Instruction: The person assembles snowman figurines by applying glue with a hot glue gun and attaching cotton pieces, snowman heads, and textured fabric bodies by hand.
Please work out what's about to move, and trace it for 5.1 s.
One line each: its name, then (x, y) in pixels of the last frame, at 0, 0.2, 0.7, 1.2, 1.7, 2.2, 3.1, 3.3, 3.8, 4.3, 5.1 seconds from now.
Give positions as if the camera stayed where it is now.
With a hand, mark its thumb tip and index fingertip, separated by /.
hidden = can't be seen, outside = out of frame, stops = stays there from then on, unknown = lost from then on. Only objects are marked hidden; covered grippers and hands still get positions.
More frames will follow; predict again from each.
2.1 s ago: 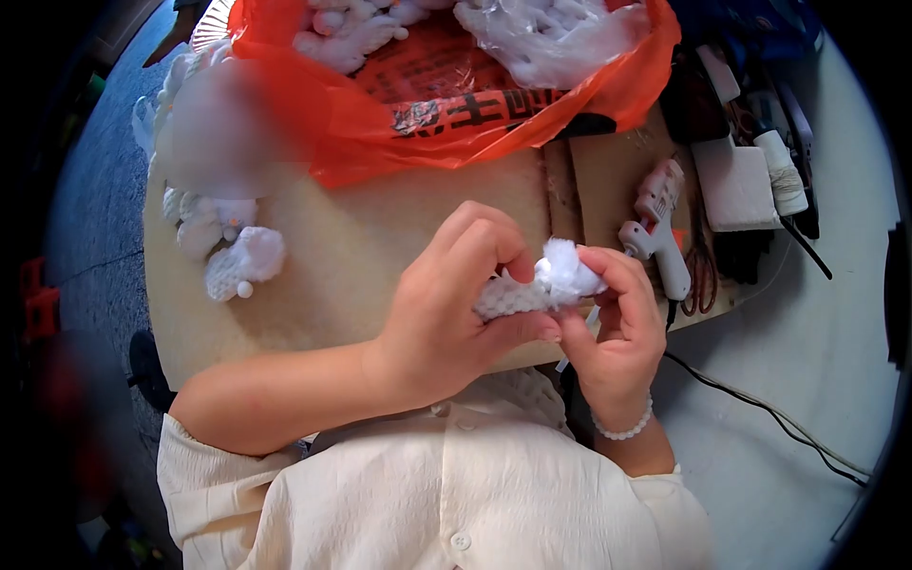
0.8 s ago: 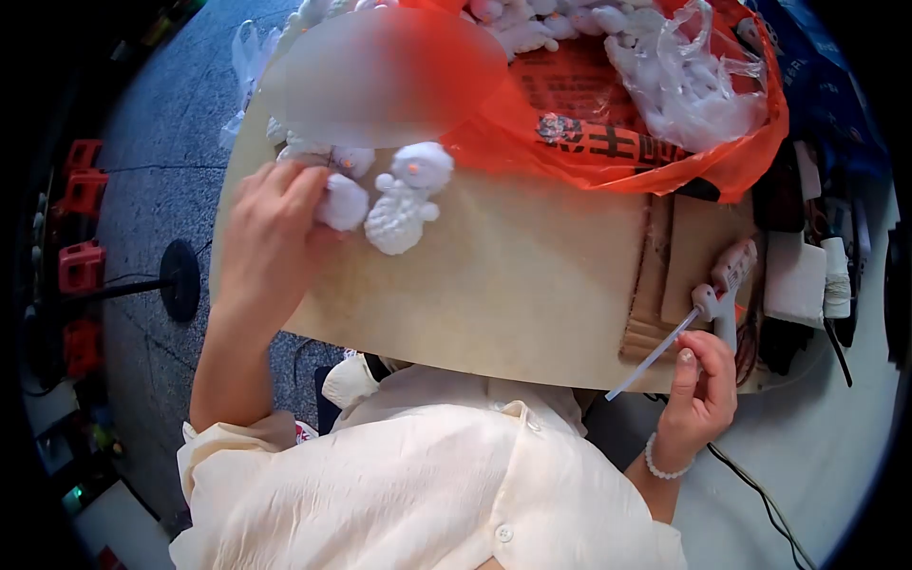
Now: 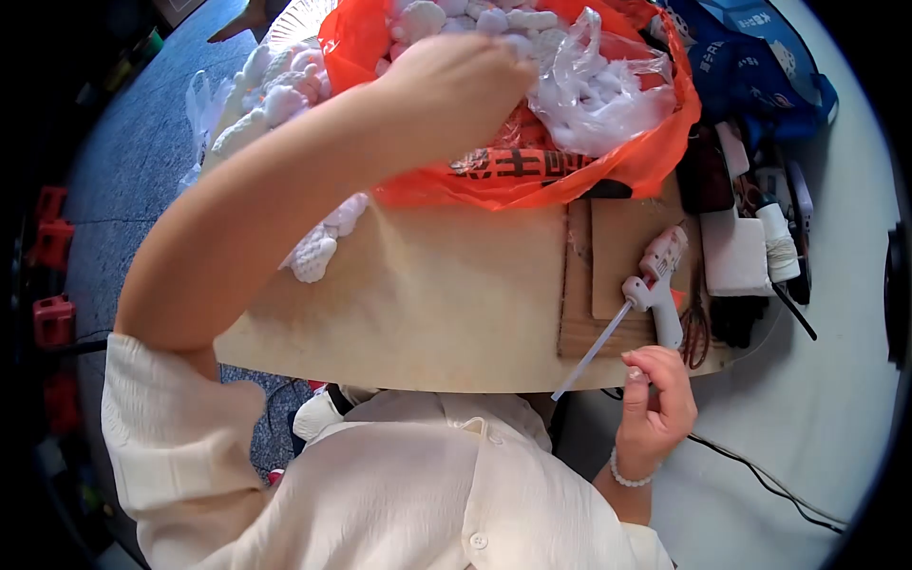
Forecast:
white snowman figurine with knitted body: hidden hidden (604, 323) (586, 319) (565, 318) (568, 340) (571, 340) (570, 327) (569, 317) (562, 315) (560, 300)
white hot glue gun: (656, 281) (656, 281) (656, 281) (656, 281) (656, 281) (656, 281) (653, 290) (704, 329) (639, 389) (640, 395) (656, 269)
fluffy white cotton strip: hidden hidden hidden hidden hidden hidden (599, 260) (599, 260) (599, 260) (599, 260) (603, 239)
left hand: (486, 108)/(492, 88) (526, 40)/(539, 25) (604, 362)/(589, 312) (568, 352)/(573, 318) (547, 337)/(558, 309) (539, 349)/(558, 328) (535, 348)/(563, 331) (528, 338)/(558, 321) (528, 341)/(560, 321) (525, 328)/(556, 310) (523, 338)/(542, 315)
right hand: (633, 368)/(635, 361) (622, 375)/(627, 369) (598, 361)/(619, 337) (580, 351)/(584, 334) (669, 294)/(667, 304) (600, 64)/(611, 66) (659, 321)/(677, 286) (673, 345)/(681, 323) (601, 436)/(631, 401) (599, 432)/(640, 404) (599, 253)/(616, 259)

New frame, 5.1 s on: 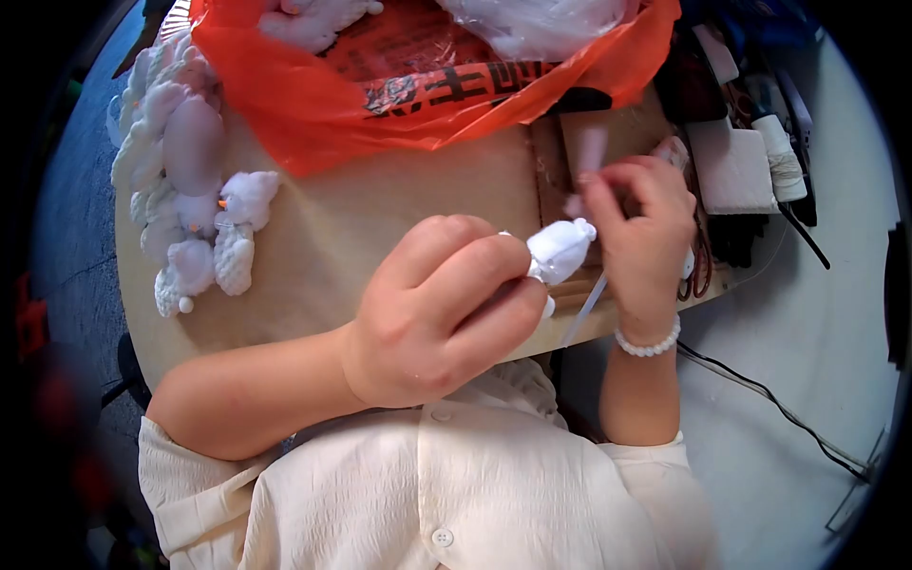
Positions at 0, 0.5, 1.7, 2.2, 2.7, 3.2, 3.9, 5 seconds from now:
white snowman figurine with knitted body: (542, 259) (545, 262) (545, 269) (546, 275) (553, 282) (531, 284) (523, 267) (526, 276)
white hot glue gun: (675, 178) (675, 178) (675, 178) (675, 178) (675, 178) (659, 194) (679, 305) (652, 324)
fluffy white cotton strip: (587, 168) (597, 309) (572, 332) (573, 340) (579, 337) (553, 227) (538, 208) (536, 216)
left hand: (500, 314)/(520, 287) (501, 308)/(534, 279) (504, 331)/(534, 306) (511, 335)/(535, 314) (501, 323)/(524, 301) (513, 301)/(514, 275) (485, 275)/(508, 250) (497, 279)/(517, 267)
right hand: (580, 182)/(602, 187) (612, 286)/(612, 263) (558, 284)/(562, 268) (554, 284)/(573, 253) (562, 304)/(595, 254) (674, 261)/(695, 204) (687, 364)/(658, 293) (642, 377)/(629, 343)

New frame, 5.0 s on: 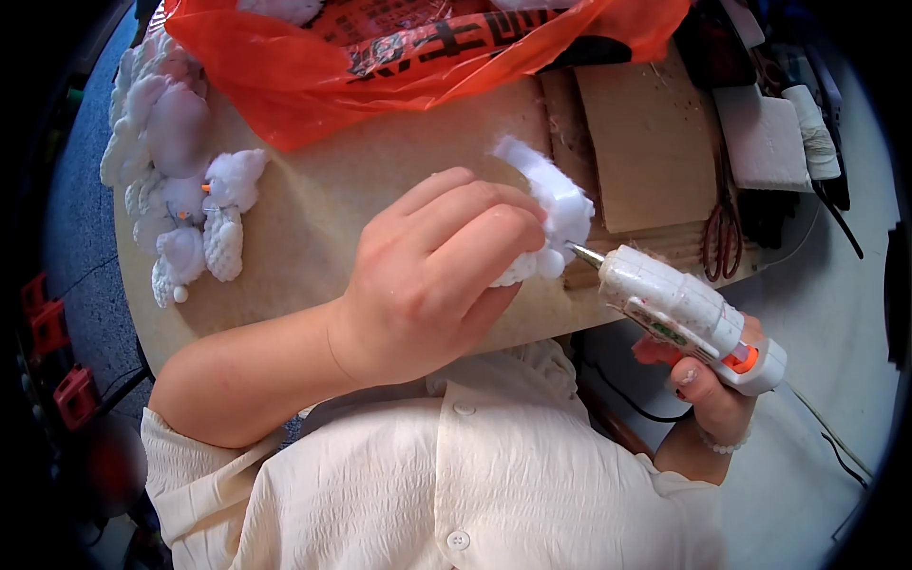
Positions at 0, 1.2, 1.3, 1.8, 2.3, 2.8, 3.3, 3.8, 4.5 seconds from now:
white snowman figurine with knitted body: (539, 251) (517, 217) (517, 215) (512, 209) (515, 211) (515, 213) (515, 216) (519, 216) (530, 217)
white hot glue gun: (684, 311) (684, 311) (685, 312) (685, 308) (695, 295) (697, 293) (694, 298) (686, 303) (681, 303)
fluffy white cotton strip: (546, 177) (523, 172) (524, 171) (519, 165) (524, 168) (518, 165) (515, 165) (514, 167) (522, 168)
left hand: (506, 254)/(526, 239) (507, 238)/(508, 200) (506, 236)/(501, 200) (510, 227)/(496, 195) (527, 236)/(507, 186) (526, 229)/(508, 197) (516, 221)/(496, 192) (510, 217)/(499, 193) (516, 224)/(507, 193)
right hand: (670, 373)/(656, 329) (666, 369)/(654, 317) (666, 369)/(654, 313) (666, 365)/(654, 309) (678, 350)/(660, 294) (686, 348)/(659, 299) (678, 353)/(656, 301) (669, 356)/(648, 315) (655, 354)/(644, 304)

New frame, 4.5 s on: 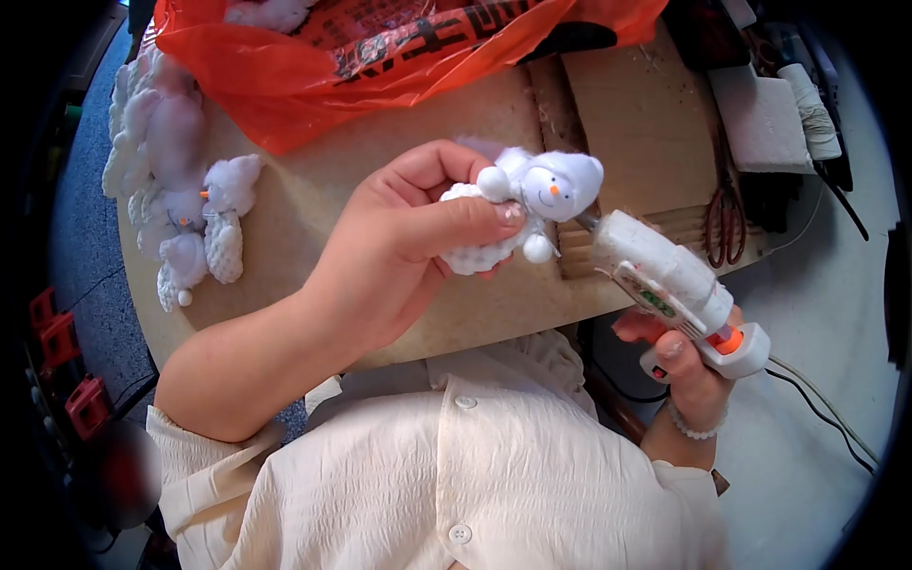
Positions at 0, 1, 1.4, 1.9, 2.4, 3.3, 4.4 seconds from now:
white snowman figurine with knitted body: (516, 207) (551, 252) (537, 244) (525, 244) (523, 246) (514, 247) (508, 250)
white hot glue gun: (674, 288) (670, 171) stops
fluffy white cotton strip: (504, 158) (592, 218) (637, 243) (630, 261) (631, 266) (618, 268) (590, 269)
left hand: (501, 214)/(492, 184) (493, 284)/(530, 267) (492, 261)/(517, 247) (484, 254)/(498, 230) (490, 250)/(496, 232) (504, 256)/(487, 241) (506, 243)/(476, 225)
right hand: (653, 342)/(641, 291) (561, 212)/(552, 187) (650, 255)/(633, 227) (648, 275)/(632, 249) (652, 282)/(635, 260) (645, 307)/(620, 264) (603, 313)/(594, 275)

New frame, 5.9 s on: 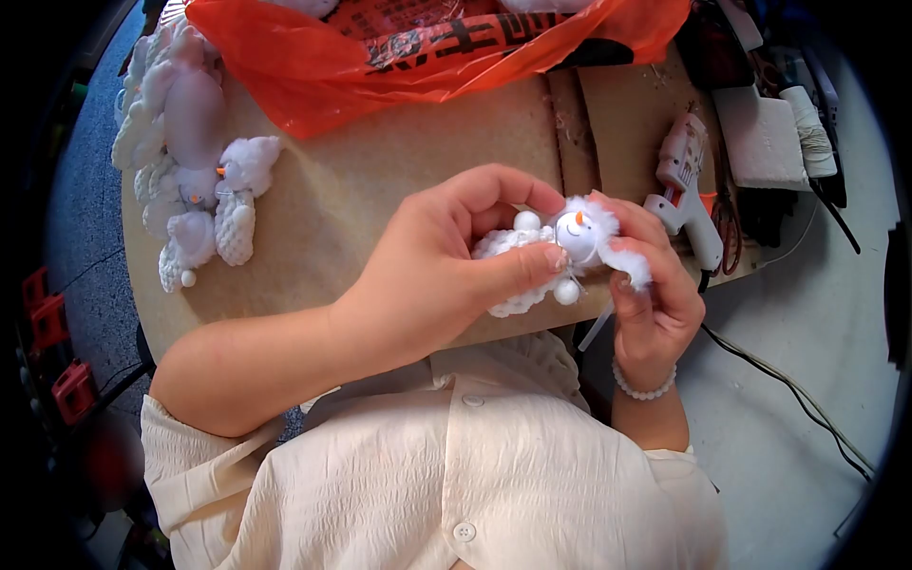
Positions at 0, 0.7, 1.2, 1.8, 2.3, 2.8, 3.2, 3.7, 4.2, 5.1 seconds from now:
white snowman figurine with knitted body: (544, 252) (536, 246) (537, 240) (540, 238) (543, 244) (549, 247) (565, 293) (571, 303) (567, 241) (545, 244)
fluffy white cotton strip: (610, 245) (607, 235) (601, 226) (600, 215) (594, 206) (603, 202) (623, 257) (629, 295) (594, 231) (562, 222)
left hand: (560, 258)/(551, 210) (554, 243)/(537, 213) (542, 224)/(535, 210) (538, 215)/(531, 205) (546, 230)/(532, 218) (551, 239)/(536, 222) (575, 301)/(555, 266) (569, 327)/(558, 285) (554, 231)/(549, 194) (534, 216)/(541, 214)
right hand: (612, 277)/(600, 243) (614, 262)/(605, 233) (590, 267)/(590, 209) (585, 270)/(594, 247) (586, 262)/(592, 249) (610, 266)/(617, 229) (571, 294)/(594, 233) (569, 327)/(589, 251) (590, 263)/(606, 208) (708, 240)/(721, 173)

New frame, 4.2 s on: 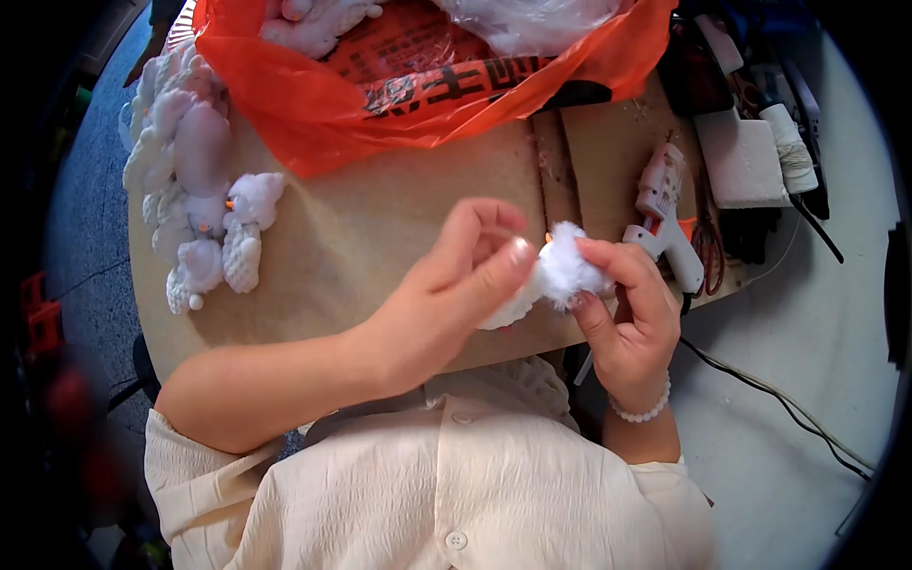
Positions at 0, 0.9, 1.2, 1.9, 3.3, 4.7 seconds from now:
white snowman figurine with knitted body: (544, 275) (525, 277) (522, 265) (515, 268) (524, 280) (524, 259)
white hot glue gun: (660, 214) (660, 214) (708, 220) (626, 344) (671, 197) (671, 197)
fluffy white cotton strip: (569, 265) (541, 257) (536, 249) (533, 253) (538, 260) (547, 245)
left hand: (530, 268)/(529, 232) (515, 252)/(522, 250) (510, 246)/(516, 248) (510, 254)/(506, 258) (521, 244)/(523, 248) (512, 278)/(504, 229)
right hand: (567, 294)/(580, 244) (685, 264)/(695, 201) (682, 252)/(699, 227) (605, 383)/(621, 340) (540, 292)/(572, 231) (543, 281)/(556, 220)

